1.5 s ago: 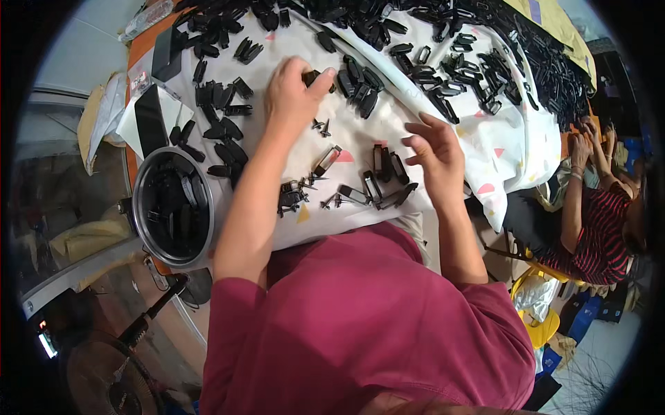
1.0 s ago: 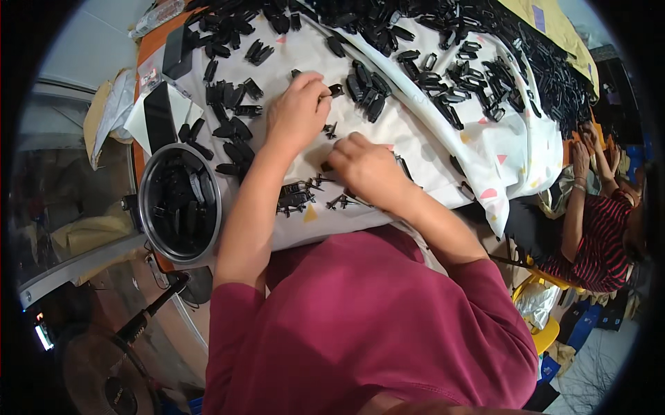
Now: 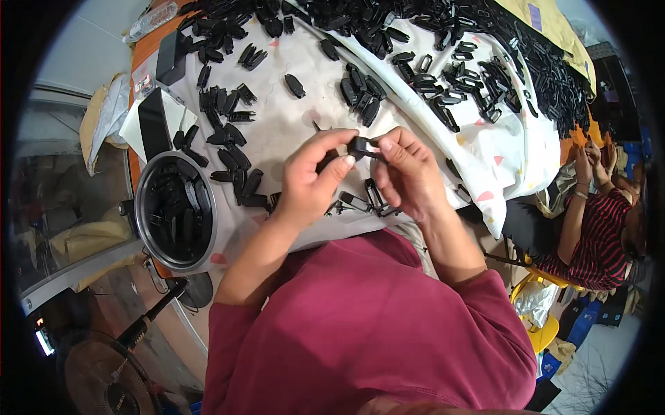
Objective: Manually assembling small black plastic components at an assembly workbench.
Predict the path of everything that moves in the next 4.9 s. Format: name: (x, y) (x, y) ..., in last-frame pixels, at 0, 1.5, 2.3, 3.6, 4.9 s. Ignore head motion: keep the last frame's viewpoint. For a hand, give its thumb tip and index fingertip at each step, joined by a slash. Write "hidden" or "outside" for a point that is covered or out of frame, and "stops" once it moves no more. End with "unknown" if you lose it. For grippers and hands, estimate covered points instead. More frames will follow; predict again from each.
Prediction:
black plastic clip frame: hidden (394, 144) (384, 154) hidden hidden
left hand: (348, 158)/(352, 131) (370, 144)/(370, 125) (365, 155)/(366, 140) (183, 187)/(159, 182) (362, 183)/(356, 152)
right hand: (385, 137)/(378, 144) (409, 136)/(396, 133) (389, 148)/(388, 149) (394, 171)/(396, 156) (381, 177)/(375, 154)

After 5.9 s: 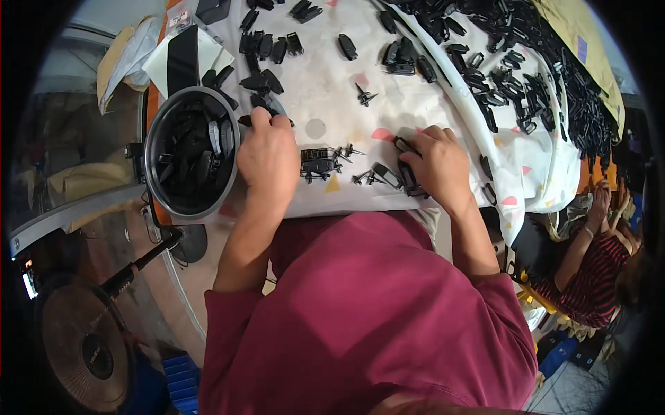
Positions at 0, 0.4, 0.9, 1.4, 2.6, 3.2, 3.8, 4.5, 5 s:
black plastic clip frame: (406, 147) (413, 133) (386, 142) hidden hidden hidden hidden hidden hidden
black plastic clip cover: hidden (342, 126) (369, 138) hidden hidden hidden hidden hidden hidden
black plastic clip frame: hidden hidden hidden (408, 175) (435, 117) (416, 115) (419, 129) (404, 127) hidden
black plastic clip cover: hidden hidden hidden hidden hidden (400, 121) (389, 122) (384, 124) hidden
left hand: (286, 135)/(278, 128) (347, 139)/(329, 121) (381, 154)/(369, 128) (329, 117)/(332, 107) (363, 132)/(343, 125) (383, 137)/(389, 122) (386, 137)/(378, 108) (394, 136)/(397, 119) (321, 147)/(317, 137)
right hand: (409, 156)/(415, 141) (403, 143)/(409, 136) (393, 158)/(393, 135) (405, 153)/(406, 141) (438, 125)/(432, 110) (407, 131)/(411, 101) (412, 144)/(417, 116) (401, 150)/(408, 125) (396, 172)/(407, 161)

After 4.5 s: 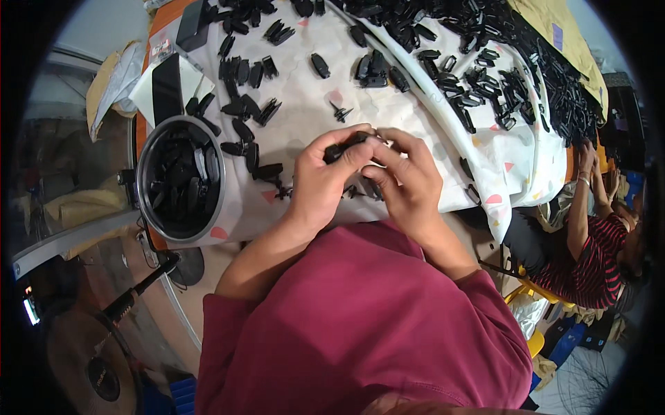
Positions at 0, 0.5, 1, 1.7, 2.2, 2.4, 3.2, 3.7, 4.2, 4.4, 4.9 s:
black plastic clip frame: (373, 189) (375, 175) (416, 142) (381, 162) (377, 151) (364, 165) hidden hidden hidden hidden hidden
black plastic clip cover: hidden hidden hidden hidden (266, 170) (266, 170) (285, 153) (343, 150) (368, 164) (366, 148) (372, 150)
black plastic clip frame: hidden hidden hidden hidden hidden hidden hidden (402, 127) (435, 119) (407, 146) (393, 153)
black plastic clip frame: hidden hidden hidden hidden hidden hidden (387, 160) (393, 149) (379, 136) stops
left hand: (366, 151)/(369, 134) (301, 167)/(296, 157) (364, 174)/(361, 141) (361, 171)/(361, 148) (367, 156)/(368, 135) (347, 170)/(355, 151) (288, 167)/(285, 151) (348, 168)/(348, 136) (370, 177)/(370, 154) (372, 163)/(369, 135) (376, 164)/(375, 133)
right hand: (376, 163)/(380, 138) (377, 184)/(386, 172) (421, 138)/(411, 113) (400, 144)/(401, 151) (374, 162)/(380, 151) (368, 181)/(367, 159) (400, 172)/(403, 151) (400, 134)/(399, 127) (438, 125)/(435, 111) (404, 160)/(405, 132) (399, 170)/(399, 145)

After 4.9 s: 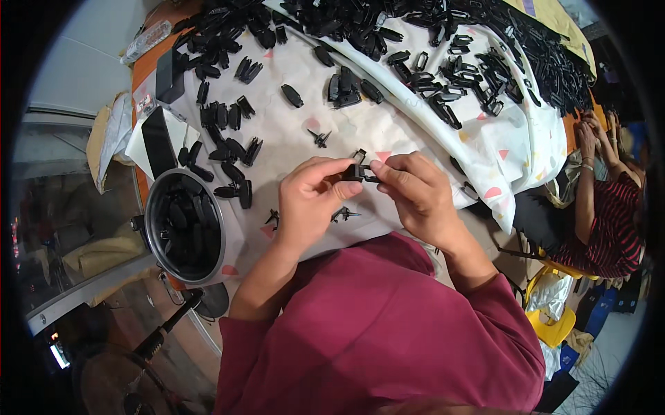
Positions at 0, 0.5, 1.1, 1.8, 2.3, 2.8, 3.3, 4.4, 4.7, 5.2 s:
black plastic clip cover: (353, 172) (340, 177) hidden hidden hidden hidden hidden hidden hidden hidden
black plastic clip frame: (371, 173) (345, 183) hidden hidden hidden hidden hidden hidden hidden hidden
black plastic clip frame: (357, 158) (357, 158) (354, 172) (363, 165) (371, 163) hidden hidden hidden hidden hidden
black plastic clip cover: hidden hidden (299, 159) (345, 164) (356, 159) (271, 189) hidden hidden hidden hidden
black plastic clip cover: (251, 151) (251, 151) (251, 151) (251, 151) (251, 151) (251, 151) (269, 149) (301, 155) (280, 166) (293, 165)
black plastic clip frame: hidden hidden hidden hidden hidden (467, 190) (449, 179) stops
left hand: (357, 187)/(351, 157) (332, 181)/(335, 163) (283, 153)/(284, 149) (353, 183)/(344, 151) (353, 166)/(351, 147) (260, 165)/(264, 166) (267, 161)/(256, 144) (301, 164)/(290, 160) (281, 176)/(276, 164) (309, 169)/(296, 145)
right hand: (382, 188)/(374, 166) (353, 187)/(354, 173) (359, 176)/(355, 160) (378, 176)/(368, 152) (371, 180)/(370, 158) (463, 202)/(470, 189) (440, 169)/(443, 146) (414, 94)/(406, 78) (356, 124)/(353, 116) (349, 136)/(351, 120)

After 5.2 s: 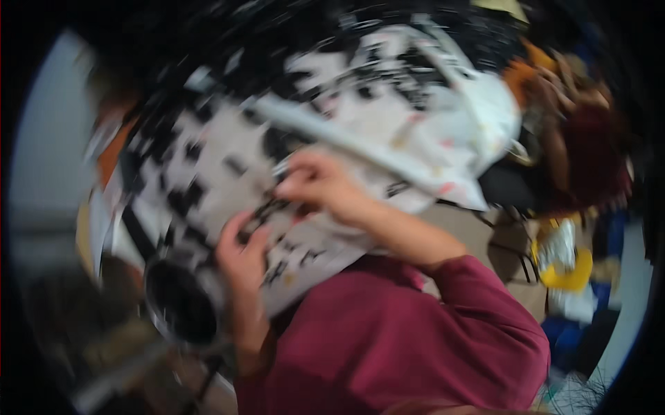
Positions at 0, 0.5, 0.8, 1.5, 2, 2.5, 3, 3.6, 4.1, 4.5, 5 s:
black plastic clip cover: (249, 228) (263, 220) (264, 227) hidden hidden hidden hidden hidden hidden hidden hidden
black plastic clip frame: (282, 171) (273, 208) (282, 219) hidden hidden hidden hidden hidden hidden hidden hidden
black plastic clip cover: hidden (218, 268) (218, 268) (218, 268) (229, 253) (254, 236) (261, 236) (274, 237) hidden hidden hidden
black plastic clip frame: hidden hidden hidden (307, 181) (310, 186) (260, 224) (282, 223) (282, 234) hidden hidden hidden
black plastic clip frame: hidden hidden hidden (270, 210) (270, 210) (270, 210) (270, 210) (270, 210) (270, 210) (269, 210) (268, 230)
black plastic clip cover: hidden hidden hidden hidden hidden hidden hidden hidden hidden (218, 227) (256, 235)
left hand: (265, 227)/(247, 210) (275, 230)/(260, 212) (275, 230)/(260, 214) (216, 286)/(199, 280) (234, 261)/(225, 262) (259, 250)/(244, 234) (264, 250)/(247, 233) (277, 246)/(269, 225) (237, 240)/(238, 228) (222, 238)/(216, 235) (264, 243)/(245, 229)
right hand: (283, 189)/(282, 173) (280, 195)/(279, 185) (287, 206)/(294, 206) (308, 219)/(304, 205) (306, 202)/(306, 182) (279, 242)/(264, 221) (295, 234)/(278, 220) (291, 249)/(273, 234) (280, 228)/(275, 212) (275, 218)/(267, 208) (274, 221)/(270, 220)

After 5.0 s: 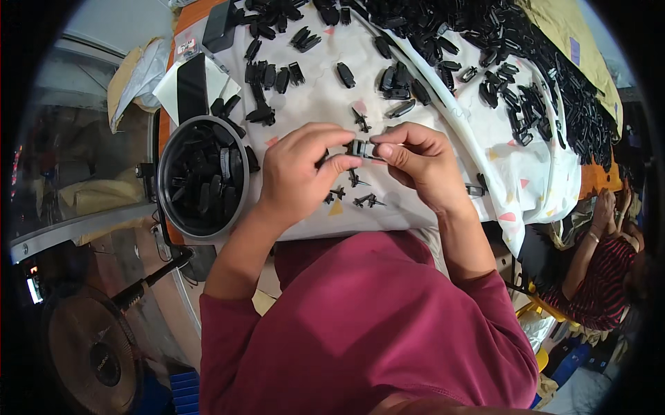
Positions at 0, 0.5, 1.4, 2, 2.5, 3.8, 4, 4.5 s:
black plastic clip frame: (385, 138) (385, 138) (370, 137) (388, 143) (383, 150) hidden hidden hidden
black plastic clip frame: (420, 158) (420, 158) hidden hidden hidden (402, 161) (401, 155) (372, 133)
black plastic clip cover: hidden hidden hidden hidden hidden hidden (300, 107) (350, 135)
left hand: (354, 160)/(347, 136) (349, 139)/(355, 131) (345, 142)/(348, 128) (361, 153)/(356, 121) (362, 161)/(357, 131) (265, 113)/(271, 106) (292, 113)/(293, 103) (353, 154)/(340, 142)
right hand: (383, 147)/(377, 144) (363, 167)/(367, 157) (371, 153)/(370, 123) (397, 153)/(392, 125) (392, 165)/(391, 137) (403, 164)/(405, 150) (403, 163)/(405, 141) (382, 149)/(377, 123)

